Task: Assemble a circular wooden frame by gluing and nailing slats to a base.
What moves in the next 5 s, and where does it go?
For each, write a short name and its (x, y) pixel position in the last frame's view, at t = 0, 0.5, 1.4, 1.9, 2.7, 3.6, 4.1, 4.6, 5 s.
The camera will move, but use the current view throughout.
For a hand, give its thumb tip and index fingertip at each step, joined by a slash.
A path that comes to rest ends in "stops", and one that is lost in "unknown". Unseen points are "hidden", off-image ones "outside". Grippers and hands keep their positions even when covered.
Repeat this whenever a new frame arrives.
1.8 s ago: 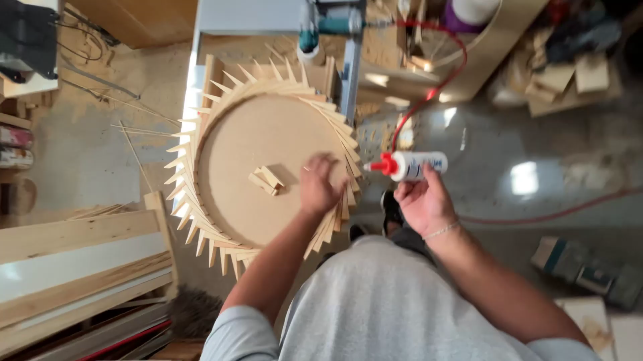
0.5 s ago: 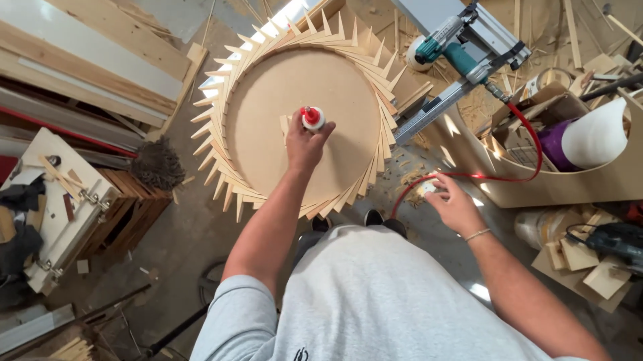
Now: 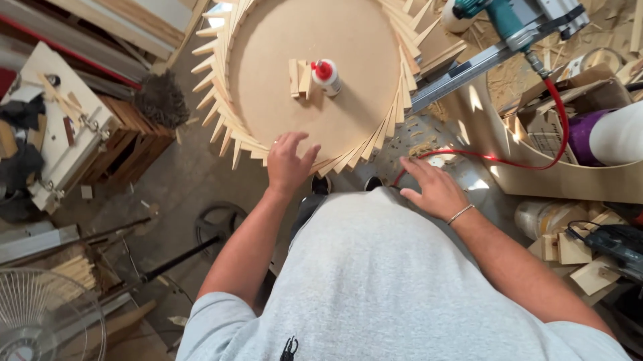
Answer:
left hand: (318, 147)/(307, 136) (318, 160)/(303, 152) (316, 159)/(303, 153) (317, 160)/(302, 153) (315, 170)/(301, 154) (316, 170)/(299, 160) stops
right hand: (403, 192)/(401, 159) (398, 180)/(384, 159) (397, 164)/(384, 151) (390, 189)/(385, 169) (374, 180)/(361, 161) (393, 186)/(398, 167) (390, 176)/(378, 150) stops

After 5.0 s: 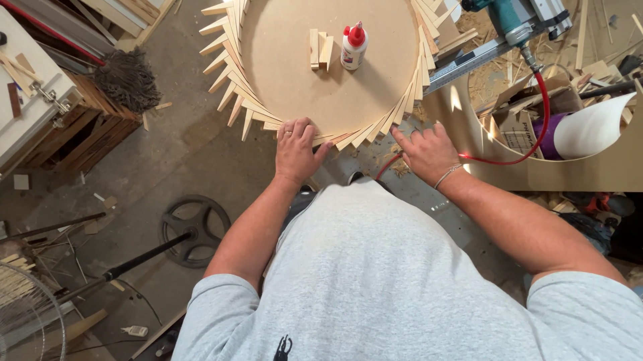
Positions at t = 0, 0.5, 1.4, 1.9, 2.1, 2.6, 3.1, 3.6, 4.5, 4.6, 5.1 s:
left hand: (329, 147)/(313, 136) (329, 147)/(313, 136) (328, 147)/(314, 136) (328, 147)/(313, 135) (328, 146)/(312, 137) (330, 148)/(313, 138) (323, 165)/(314, 136) (317, 169)/(315, 132) stops
right hand: (405, 152)/(393, 130) (409, 144)/(396, 130) (420, 140)/(411, 120) (421, 130)/(406, 116) (421, 130)/(407, 117) (397, 171)/(385, 152) (371, 168)/(369, 146) (368, 161)/(362, 145) (376, 169)/(366, 145) (375, 169)/(366, 145) (373, 174)/(369, 159)

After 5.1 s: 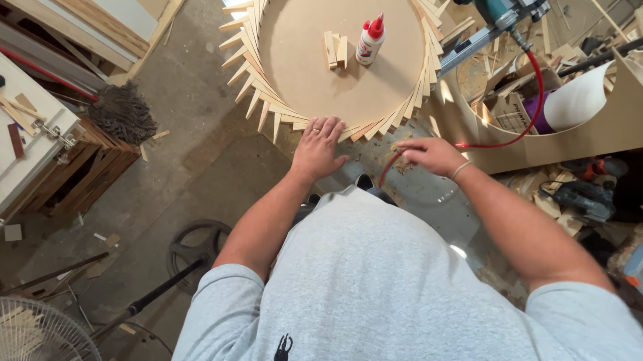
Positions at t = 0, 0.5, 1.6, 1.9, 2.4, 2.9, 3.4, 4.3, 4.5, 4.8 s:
left hand: (346, 162)/(343, 125) (352, 151)/(342, 127) (356, 143)/(341, 128) (354, 143)/(340, 128) (352, 148)/(339, 123) (337, 155)/(329, 118) stops
right hand: (405, 156)/(397, 144) (434, 134)/(428, 119) (456, 90)/(435, 86) (449, 98)/(440, 91) (436, 136)/(420, 130) (381, 166)/(378, 142) (386, 156)/(375, 136) (384, 164)/(389, 155) (386, 168)/(381, 146) (390, 160)/(378, 137)

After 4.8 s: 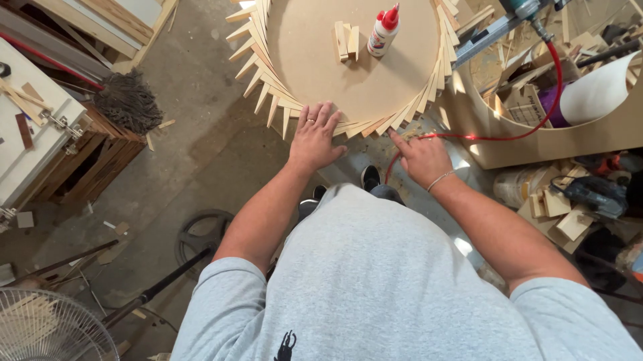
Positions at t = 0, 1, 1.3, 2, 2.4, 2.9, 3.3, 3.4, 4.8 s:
left hand: (344, 153)/(340, 115) (345, 155)/(339, 116) (345, 155)/(340, 116) (346, 152)/(340, 114) (346, 150)/(340, 113) (354, 150)/(341, 116) (360, 132)/(340, 117) (357, 130)/(337, 118) (362, 127)/(339, 118)
right hand: (403, 156)/(392, 133) (372, 168)/(386, 131) (388, 156)/(388, 131) (408, 148)/(390, 129) (410, 145)/(411, 125) (528, 82)/(471, 93) (475, 102)/(469, 86) (465, 107)/(468, 79) (475, 72)/(460, 65)

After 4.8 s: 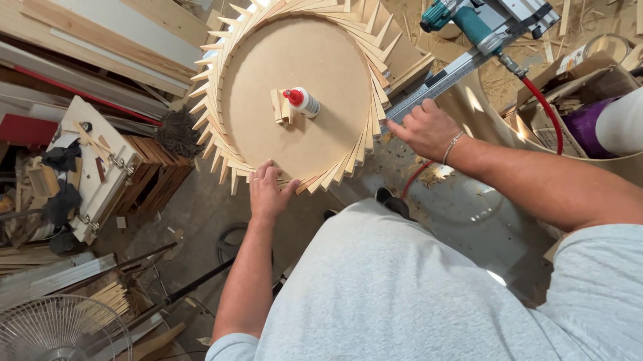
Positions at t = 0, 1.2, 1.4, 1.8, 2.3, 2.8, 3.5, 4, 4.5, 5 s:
left hand: (299, 184)/(280, 175) (287, 189)/(272, 172) (287, 189)/(273, 170) (284, 189)/(272, 165) (281, 188)/(270, 164) (278, 188)/(267, 163) (295, 179)/(273, 165) stops
right hand: (406, 130)/(390, 124) (340, 219)/(328, 194) (333, 225)/(319, 202) (332, 218)/(317, 193) (333, 212)/(325, 189) (364, 197)/(376, 181) (409, 128)/(390, 113) (405, 114)/(388, 108) (412, 123)/(405, 107) (411, 106)/(398, 97)

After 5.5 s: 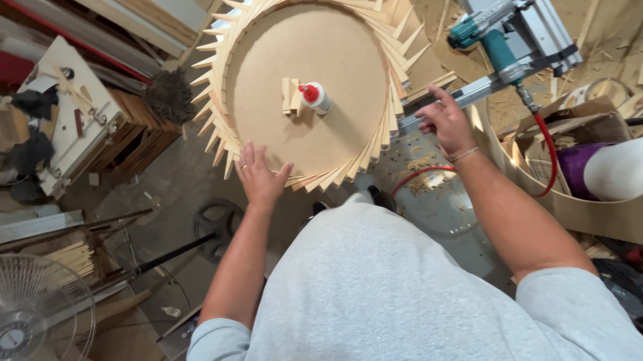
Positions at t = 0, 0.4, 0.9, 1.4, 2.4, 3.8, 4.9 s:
left hand: (291, 168)/(265, 149) (281, 169)/(236, 172) (264, 162)/(241, 159) (264, 157)/(236, 149) (247, 162)/(238, 154) (250, 157)/(239, 147) (255, 155)/(234, 147)
right hand: (426, 109)/(430, 88) (425, 139)/(434, 121) (426, 151)/(435, 125) (404, 170)/(406, 145) (302, 223)/(291, 195) (352, 209)/(349, 191) (407, 154)/(394, 142)

